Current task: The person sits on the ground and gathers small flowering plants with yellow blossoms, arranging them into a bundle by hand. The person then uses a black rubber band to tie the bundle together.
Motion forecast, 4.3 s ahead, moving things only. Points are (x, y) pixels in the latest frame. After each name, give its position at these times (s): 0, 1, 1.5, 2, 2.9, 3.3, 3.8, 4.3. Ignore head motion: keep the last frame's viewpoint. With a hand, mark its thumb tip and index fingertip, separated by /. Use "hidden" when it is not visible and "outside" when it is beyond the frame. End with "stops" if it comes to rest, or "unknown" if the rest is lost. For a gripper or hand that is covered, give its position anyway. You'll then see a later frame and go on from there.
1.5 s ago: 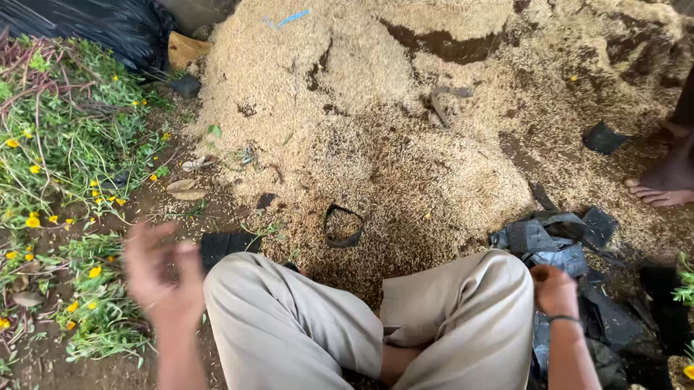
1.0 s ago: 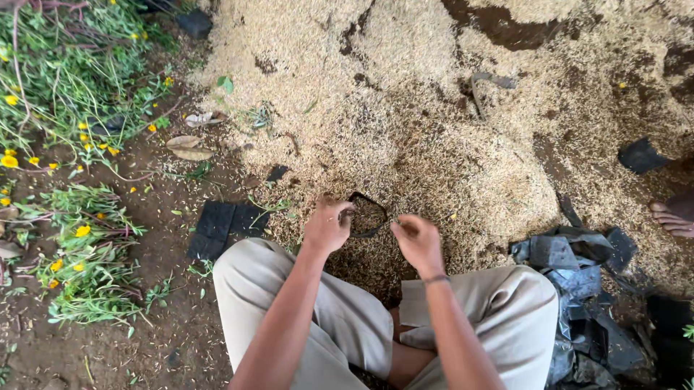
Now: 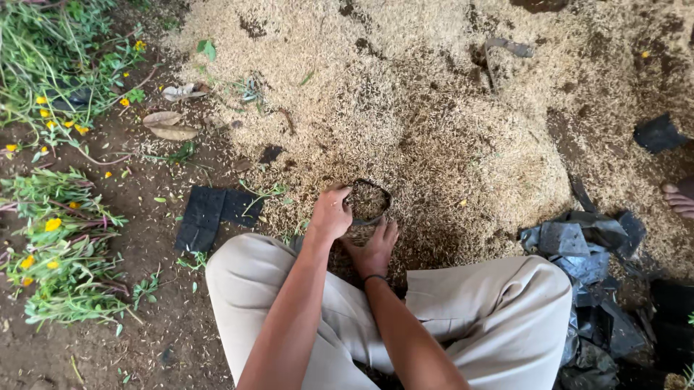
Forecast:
small black plastic planting bag: (367, 203) (370, 198) (412, 218) (416, 233) (410, 228) (396, 233) (412, 230) (411, 221)
left hand: (345, 203)/(351, 187) (348, 206)/(348, 179) (395, 220)/(390, 194) (401, 232)/(399, 207) (398, 240)/(404, 210) (401, 237)/(406, 220) (396, 232)/(403, 211) (401, 234)/(411, 214)
right hand: (342, 237)/(385, 214) (385, 194)/(394, 183) (438, 208)/(440, 207) (436, 224)/(441, 223) (429, 223)/(437, 221) (406, 234)/(404, 226) (435, 211)/(446, 213) (425, 227)/(433, 207)

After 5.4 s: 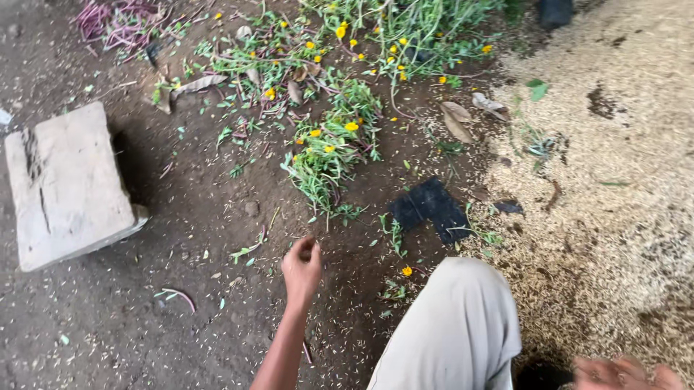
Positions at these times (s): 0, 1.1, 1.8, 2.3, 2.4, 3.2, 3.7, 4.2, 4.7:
bunch of yellow-flowered plant cuttings: (314, 182) (309, 169) (290, 231) (296, 296) (296, 298) (296, 297) (304, 290) (305, 284) (308, 280)
left hand: (317, 245)/(311, 235) (336, 184)/(296, 178) (308, 249)/(301, 242) (302, 318)/(304, 310) (299, 320)/(300, 312) (284, 333)/(270, 317) (308, 300)/(324, 295) (297, 268)/(308, 260) (296, 270)/(310, 263)
right hand: (642, 352)/(638, 323) (364, 273)/(355, 260) (339, 287)/(339, 276) (317, 317)/(318, 305) (323, 313)/(324, 302) (330, 302)/(336, 299) (327, 299)/(338, 297) (322, 306)/(336, 275) (337, 283)/(331, 272)

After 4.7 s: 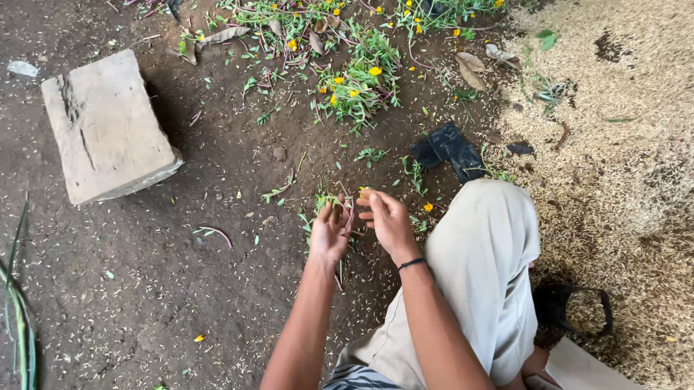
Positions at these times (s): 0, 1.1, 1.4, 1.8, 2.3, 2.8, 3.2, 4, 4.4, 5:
bunch of yellow-flowered plant cuttings: (340, 204) (362, 186) (363, 183) (362, 188) (365, 187) (369, 185) (371, 183) (365, 189) (361, 186) (364, 194)
left hand: (326, 203)/(338, 198) (346, 186)/(344, 173) (355, 188)/(357, 176) (355, 208)/(361, 201) (348, 209)/(353, 200) (346, 209)/(348, 199) (349, 209)/(348, 202) (360, 219)/(358, 205) (354, 216)/(357, 200) (340, 260)/(334, 256)
right hand: (369, 202)/(362, 195) (368, 201)/(369, 194) (367, 203)/(371, 197) (367, 206)/(369, 198) (370, 202)/(369, 190) (373, 200)/(374, 189) (374, 199)/(375, 188) (364, 207)/(365, 191) (361, 206)/(360, 200) (364, 207)/(362, 209)

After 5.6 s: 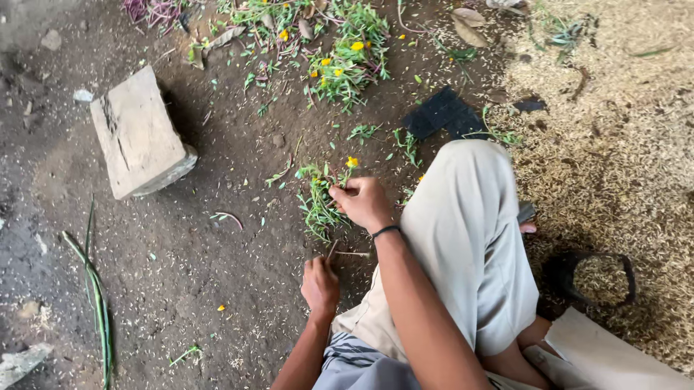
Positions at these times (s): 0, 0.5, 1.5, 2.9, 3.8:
bunch of yellow-flowered plant cuttings: (332, 179) (319, 188) (325, 184) (326, 180) (331, 176)
left hand: (327, 259)/(325, 259) (317, 214)/(324, 211) (318, 234)/(311, 236) (309, 195)/(312, 199) (315, 224)/(313, 222)
right hand: (334, 190)/(337, 193) (321, 206)/(323, 209) (327, 194)/(324, 193) (327, 194)/(322, 192) (332, 189)/(332, 189)

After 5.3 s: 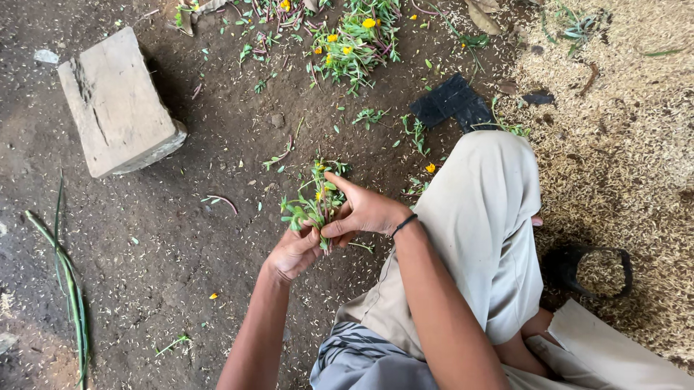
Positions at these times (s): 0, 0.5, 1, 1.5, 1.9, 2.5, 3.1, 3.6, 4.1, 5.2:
bunch of yellow-flowered plant cuttings: (314, 211) (306, 205) (270, 202) (259, 214) (257, 218) (267, 208) (316, 174) (316, 174) (307, 171) (315, 178)
left hand: (316, 233)/(331, 216) (319, 224)/(325, 208) (283, 207)/(284, 196) (270, 219)/(272, 210) (269, 223)/(270, 212) (280, 215)/(284, 209) (325, 192)/(326, 187) (326, 196)/(331, 193) (330, 194)/(331, 187) (324, 207)/(334, 205)
right hand: (329, 232)/(327, 178) (326, 216)/(327, 185) (345, 189)/(350, 176) (344, 209)/(343, 198) (348, 195)/(340, 184) (334, 203)/(342, 176) (332, 200)/(338, 171) (334, 202)/(335, 183) (332, 197)/(327, 178) (342, 172)/(345, 149)

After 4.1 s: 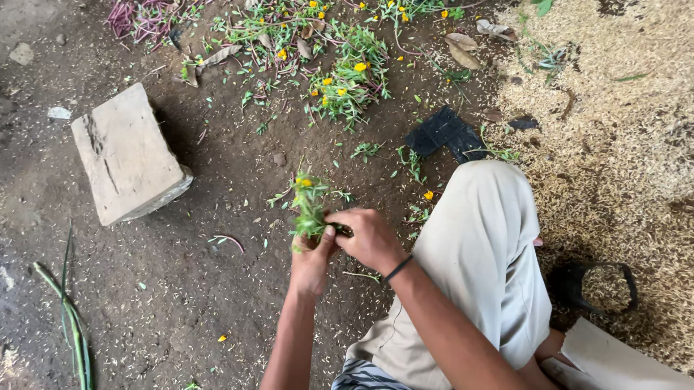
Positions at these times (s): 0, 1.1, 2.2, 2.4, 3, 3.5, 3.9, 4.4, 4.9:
bunch of yellow-flowered plant cuttings: (309, 209) (317, 216) (324, 205) (337, 205) (366, 208) (371, 203) (371, 206) (369, 200) (388, 195)
left hand: (332, 230)/(332, 223) (327, 243)/(337, 241) (343, 224)/(343, 219) (354, 226)/(360, 220) (377, 235)/(380, 229) (386, 228)/(391, 223) (382, 230)/(387, 223) (380, 226)/(384, 220) (397, 230)/(399, 221)
right hand: (335, 233)/(329, 215) (343, 208)/(345, 187) (368, 221)/(361, 218) (368, 218)/(364, 215) (377, 223)/(380, 216) (402, 208)/(401, 206) (399, 223)/(394, 212) (398, 221)/(397, 211) (404, 224)/(407, 216)

